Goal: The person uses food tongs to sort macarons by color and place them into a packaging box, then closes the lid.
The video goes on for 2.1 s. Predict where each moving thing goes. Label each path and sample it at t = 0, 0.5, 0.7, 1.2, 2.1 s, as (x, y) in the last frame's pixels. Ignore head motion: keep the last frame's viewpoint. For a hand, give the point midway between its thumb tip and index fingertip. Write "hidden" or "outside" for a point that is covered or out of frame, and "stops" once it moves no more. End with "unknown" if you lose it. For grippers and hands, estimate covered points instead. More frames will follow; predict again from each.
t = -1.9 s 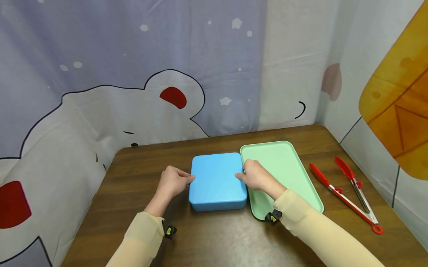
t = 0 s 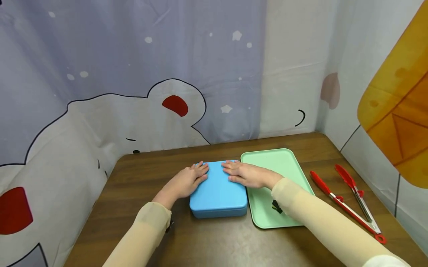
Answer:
left hand: (207, 171) (209, 195) (209, 194) (212, 192) (212, 176)
right hand: (223, 173) (222, 195) (223, 196) (226, 192) (224, 175)

